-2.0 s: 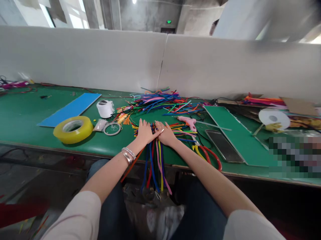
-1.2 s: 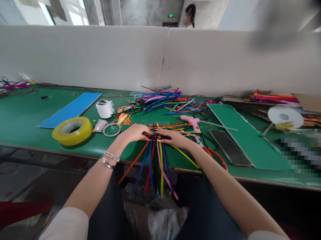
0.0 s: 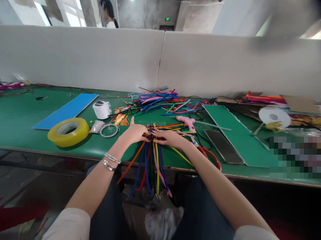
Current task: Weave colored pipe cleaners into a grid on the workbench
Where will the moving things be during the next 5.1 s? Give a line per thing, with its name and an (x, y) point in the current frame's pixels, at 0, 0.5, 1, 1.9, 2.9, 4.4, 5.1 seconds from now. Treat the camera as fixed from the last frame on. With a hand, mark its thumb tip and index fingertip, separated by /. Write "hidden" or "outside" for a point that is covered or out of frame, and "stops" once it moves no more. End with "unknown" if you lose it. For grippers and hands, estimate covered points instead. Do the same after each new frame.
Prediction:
left hand: (151, 140)/(148, 138) (151, 140)/(146, 140) (149, 139)/(150, 136) (148, 140)/(149, 134) (145, 124)/(137, 127) (150, 153)/(147, 159) (149, 153)/(144, 160)
right hand: (156, 142)/(150, 135) (158, 140)/(149, 135) (162, 143)/(155, 134) (160, 141)/(153, 137) (157, 135)/(151, 131) (146, 141)/(147, 134) (146, 140)/(144, 133)

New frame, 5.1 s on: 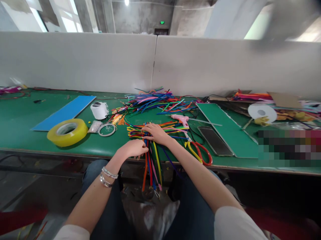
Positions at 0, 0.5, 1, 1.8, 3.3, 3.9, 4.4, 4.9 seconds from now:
left hand: (146, 149)/(141, 156) (142, 133)/(142, 127) (140, 134)/(141, 127) unknown
right hand: (143, 138)/(141, 131) (143, 138)/(141, 132) (145, 137)/(141, 134) (149, 135)/(141, 133) (150, 141)/(144, 139) (147, 146)/(146, 132) (156, 141)/(161, 146) (159, 140)/(161, 146)

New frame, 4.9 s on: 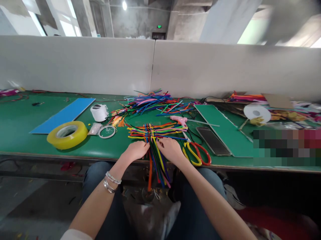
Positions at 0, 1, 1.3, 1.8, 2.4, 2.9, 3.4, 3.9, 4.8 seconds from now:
left hand: (150, 142)/(145, 155) (135, 135)/(130, 142) (133, 135)/(129, 140) (135, 135)/(126, 143) (131, 134)/(129, 142) (132, 133)/(128, 135) (161, 144)/(160, 135) stops
right hand: (158, 141)/(160, 147) (164, 137)/(164, 140) (163, 138)/(166, 142) (171, 140)/(172, 135) (168, 139)/(165, 134) (169, 136)/(166, 135) (170, 140)/(163, 132) stops

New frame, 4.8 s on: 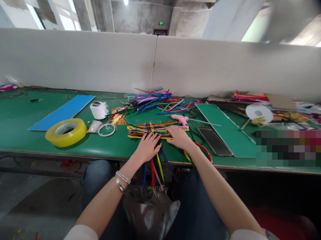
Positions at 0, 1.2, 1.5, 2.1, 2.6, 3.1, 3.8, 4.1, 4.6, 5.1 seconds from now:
right hand: (169, 138)/(165, 132) (167, 137)/(164, 128) (167, 137)/(164, 128) (166, 137)/(165, 128) (165, 137)/(163, 127) (165, 135)/(163, 126) (165, 134)/(162, 125) (164, 134)/(162, 121) (166, 134)/(163, 126) (164, 133)/(165, 127)

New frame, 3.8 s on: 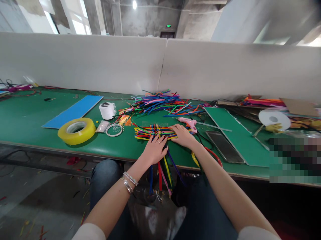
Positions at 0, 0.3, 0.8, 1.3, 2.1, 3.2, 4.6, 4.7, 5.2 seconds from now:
right hand: (172, 138)/(169, 128) (171, 137)/(169, 124) (173, 138)/(169, 129) (172, 136)/(172, 130) (167, 129)/(168, 128) (170, 129)/(168, 126) (169, 131)/(167, 126) stops

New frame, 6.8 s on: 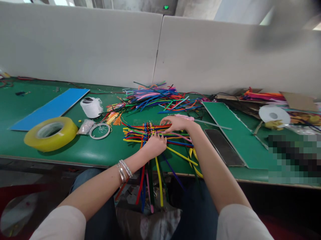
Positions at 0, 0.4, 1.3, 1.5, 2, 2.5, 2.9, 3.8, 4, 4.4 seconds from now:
left hand: (161, 141)/(164, 137) (163, 142)/(163, 138) (163, 147)/(163, 140) (163, 147)/(164, 140) (162, 146)/(162, 141) (168, 153)/(168, 150) (168, 153)/(169, 145) (142, 136)/(135, 137) (142, 135)/(136, 136) (141, 136)/(137, 138)
right hand: (164, 134)/(160, 125) (164, 134)/(159, 126) (164, 136)/(159, 125) (164, 136)/(159, 125) (165, 138)/(159, 125) (165, 139)/(160, 125) (164, 141)/(160, 126) (160, 142)/(159, 127) (158, 139)/(161, 136) (155, 138)/(159, 142)

